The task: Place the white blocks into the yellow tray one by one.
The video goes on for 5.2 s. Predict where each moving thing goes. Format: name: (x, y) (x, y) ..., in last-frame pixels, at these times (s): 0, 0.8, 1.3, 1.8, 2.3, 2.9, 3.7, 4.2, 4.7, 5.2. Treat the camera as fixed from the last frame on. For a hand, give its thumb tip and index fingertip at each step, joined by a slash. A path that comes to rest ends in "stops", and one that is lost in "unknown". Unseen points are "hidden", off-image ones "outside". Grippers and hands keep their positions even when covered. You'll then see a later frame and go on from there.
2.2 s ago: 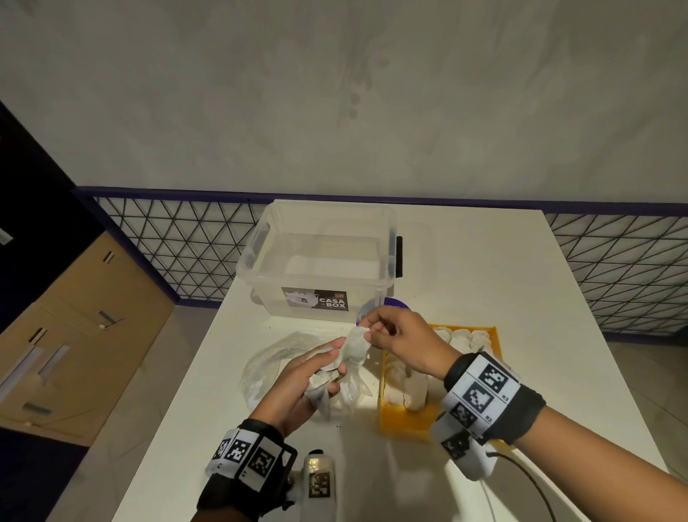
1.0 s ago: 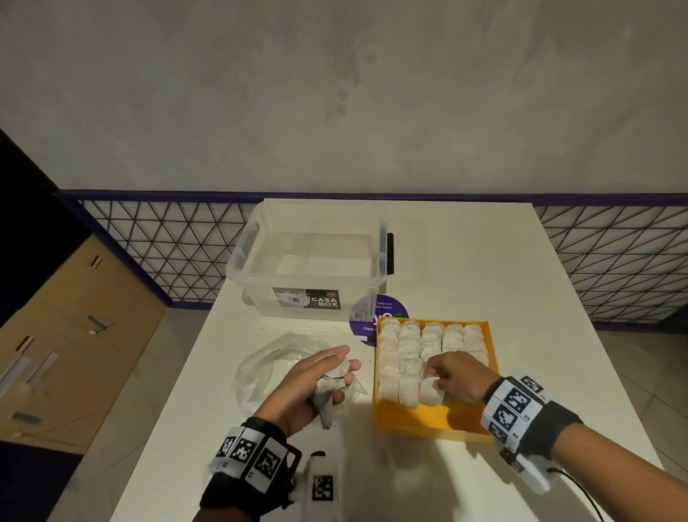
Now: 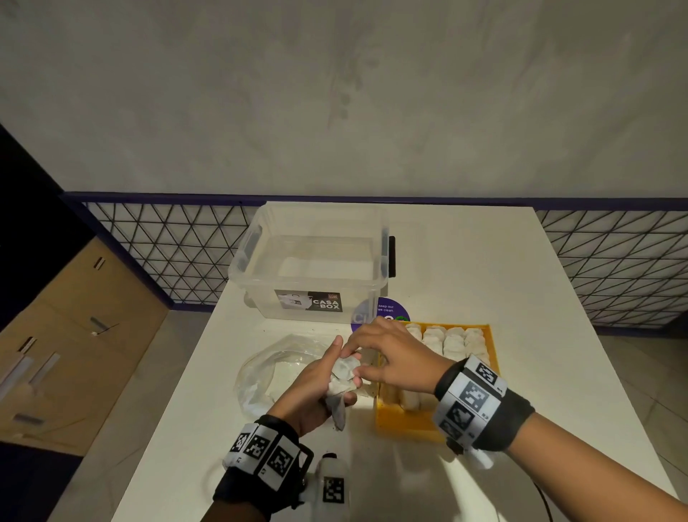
white block: hidden (343, 350) (347, 343) (355, 334) (355, 334) (363, 348) (414, 348) (453, 398) stops
left hand: (340, 334)/(364, 356) (330, 327)/(357, 362) (333, 326)/(362, 361) (345, 340)/(353, 345) (345, 338)/(348, 342) (352, 343)/(359, 337) (355, 337)/(368, 345) (358, 359)/(372, 351) (364, 352)/(373, 353) (370, 371)/(359, 349)
right hand: (351, 366)/(338, 350) (352, 338)/(343, 337) (349, 341)/(345, 337) (364, 342)/(356, 328) (357, 340)/(354, 328) (361, 331)/(343, 322) (418, 336)/(417, 333) (463, 382)/(452, 379) (419, 341)/(416, 342) (340, 353)/(345, 347)

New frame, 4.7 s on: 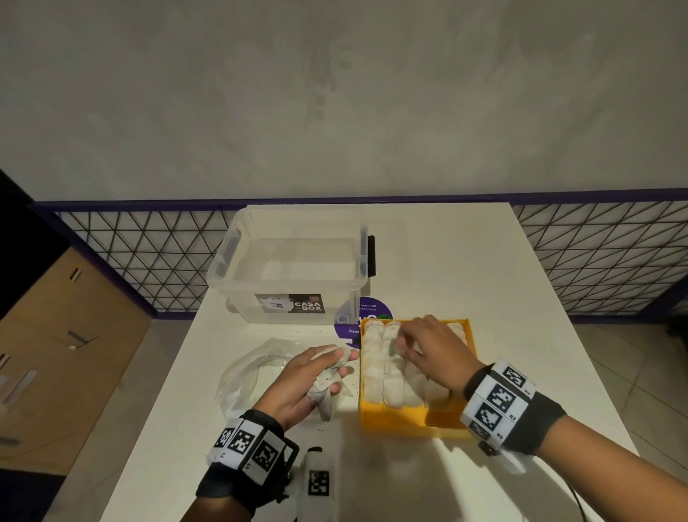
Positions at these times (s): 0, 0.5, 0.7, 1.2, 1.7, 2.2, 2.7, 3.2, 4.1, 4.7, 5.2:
bunch of white blocks: (325, 385) (329, 391) (327, 387) (320, 381) (321, 383) (330, 387) (333, 385) (332, 384) (339, 381) (331, 374) (322, 372)
white block: hidden hidden (335, 348) (343, 335) (354, 334) (449, 372) (455, 393) (459, 386) (459, 380) stops
left hand: (344, 352)/(353, 352) (351, 371)/(339, 349) (354, 355)/(345, 345) (333, 338)/(339, 344) (325, 334)/(343, 345) (349, 372)/(358, 351) (350, 367)/(359, 346) (352, 367)/(358, 344) (347, 354)/(359, 348) (342, 350)/(348, 329) (340, 346)/(348, 331)
right hand: (398, 338)/(396, 339) (320, 354)/(325, 348) (333, 334)/(327, 338) (336, 312)/(332, 314) (358, 321)/(356, 318) (455, 363)/(453, 362) (474, 409)/(475, 395) (486, 413)/(485, 395) (422, 372)/(419, 352) (344, 365)/(344, 350) (343, 363)/(359, 330)

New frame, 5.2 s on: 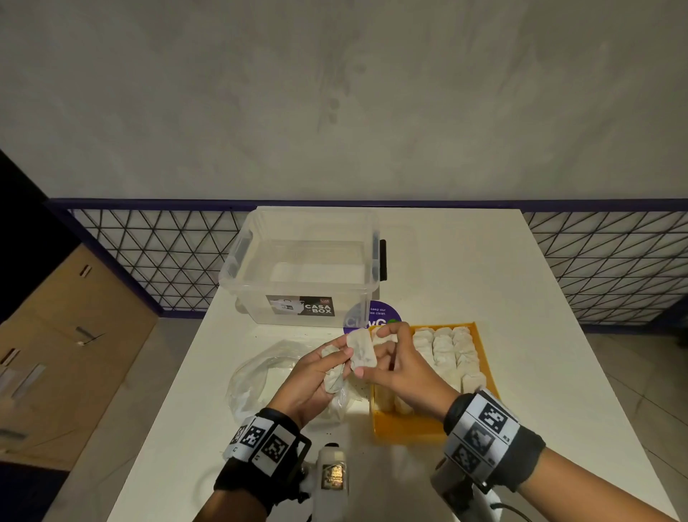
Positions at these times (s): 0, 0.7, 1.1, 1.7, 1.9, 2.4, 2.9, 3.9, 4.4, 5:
bunch of white blocks: (333, 376) (326, 379) (332, 381) (332, 389) (325, 371) (318, 372) (331, 362) hidden hidden hidden
white block: (361, 349) (384, 353) (385, 364) (380, 349) (394, 398) (386, 405) stops
white block: hidden hidden hidden hidden hidden hidden hidden (354, 349) (369, 364) (414, 394)
left hand: (352, 350)/(360, 335) (341, 357)/(343, 346) (355, 361)/(358, 350) (351, 353)/(358, 358) (339, 344)/(345, 340) (331, 354)/(339, 344) (328, 341)/(344, 328) (339, 341)/(343, 333) (354, 424)/(366, 428) (342, 421)/(340, 409)
right hand: (355, 367)/(372, 335) (400, 342)/(389, 334) (386, 338)/(376, 337) (394, 341)/(391, 339) (399, 379)/(392, 373) (387, 384)/(385, 377) (348, 348)/(355, 349) (364, 356)/(367, 345) (371, 355)/(372, 350) (415, 379)/(410, 376)

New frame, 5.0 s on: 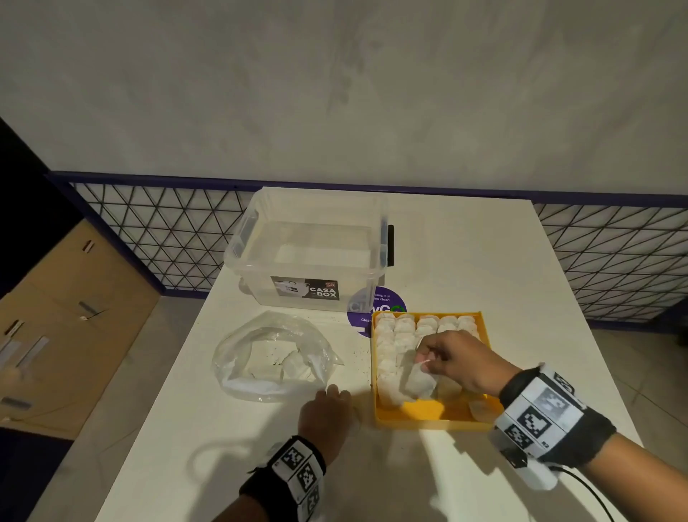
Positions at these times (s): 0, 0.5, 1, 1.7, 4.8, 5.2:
clear plastic bag: (274, 357) (274, 357) (274, 357) (274, 357) (287, 382) (284, 383)
white block: (418, 380) (414, 393) (411, 397) (411, 397) hidden hidden
white block: hidden (350, 414) (341, 357) (360, 348) hidden hidden
bunch of white blocks: hidden hidden hidden hidden (312, 385) (297, 382)
left hand: (344, 403)/(342, 392) (355, 409)/(354, 404) (342, 363)/(344, 341) (319, 382)/(318, 348) (301, 399)/(294, 369) (304, 388)/(303, 382)
right hand: (420, 365)/(414, 362) (409, 368)/(400, 369) (334, 367)/(329, 340) (355, 340)/(360, 341) (331, 368)/(317, 350) (326, 370)/(315, 349)

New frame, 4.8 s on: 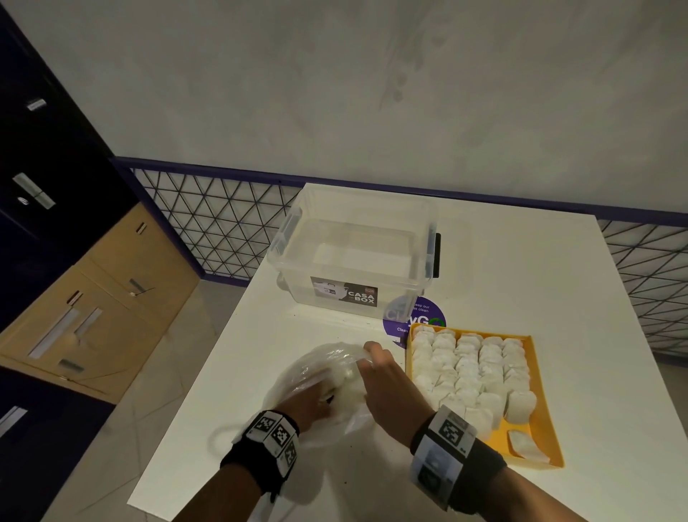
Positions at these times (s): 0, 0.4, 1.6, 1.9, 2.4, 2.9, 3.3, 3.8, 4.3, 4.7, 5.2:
clear plastic bag: (323, 390) (320, 391) (332, 399) (366, 425) stops
bunch of white blocks: (342, 390) (329, 386) (316, 407) (321, 399) (349, 394) (372, 394) (381, 381) (394, 382) (421, 387) (420, 379) (424, 379)
white block: hidden hidden hidden hidden (365, 369) (422, 341) (517, 403) (499, 426) (508, 430) stops
white block: hidden hidden hidden hidden hidden hidden hidden hidden hidden (423, 389) (451, 374)
left hand: (331, 403)/(325, 371) (335, 393)/(334, 387) (331, 410)/(337, 404) (337, 394)/(346, 393) (367, 384)/(381, 377) (385, 385)/(402, 379) (393, 371)/(404, 364) (407, 376)/(419, 369) (435, 378)/(442, 375) (429, 365)/(439, 366) (433, 367)/(444, 366)
right hand: (366, 379)/(352, 358) (361, 380)/(350, 357) (375, 404)/(358, 383) (370, 389)/(354, 374) (370, 354)/(363, 352) (425, 327)/(424, 324) (516, 380)/(508, 376) (506, 399)/(494, 397) (487, 390)/(484, 390) (436, 379)/(442, 371) (458, 377)/(451, 374)

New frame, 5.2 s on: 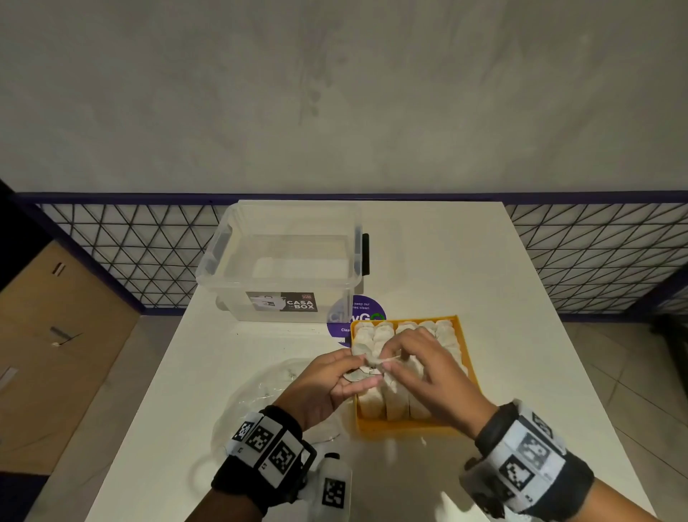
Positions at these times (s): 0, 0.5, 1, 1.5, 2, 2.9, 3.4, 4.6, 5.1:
bunch of white blocks: (360, 371) (361, 371) (360, 372) (376, 397) (376, 414) (375, 411) (369, 402) (315, 392) (303, 375)
white block: (378, 361) (461, 396) (436, 414) (439, 397) (447, 391) (442, 398) (442, 398) hidden hidden
left hand: (367, 358)/(377, 355) (367, 361)/(378, 358) (365, 363)/(374, 358) (388, 390)/(393, 389) (384, 411)/(386, 409) (383, 411)/(386, 410) (378, 398)/(379, 403) (314, 367)/(333, 379) (311, 387)/(311, 382)
right hand: (383, 362)/(378, 360) (466, 382)/(451, 383) (439, 408)/(441, 403) (447, 411)/(438, 417) (449, 374)/(436, 376) (477, 399)/(474, 377) (471, 394)/(466, 385) (324, 375)/(322, 374) (303, 358)/(303, 351)

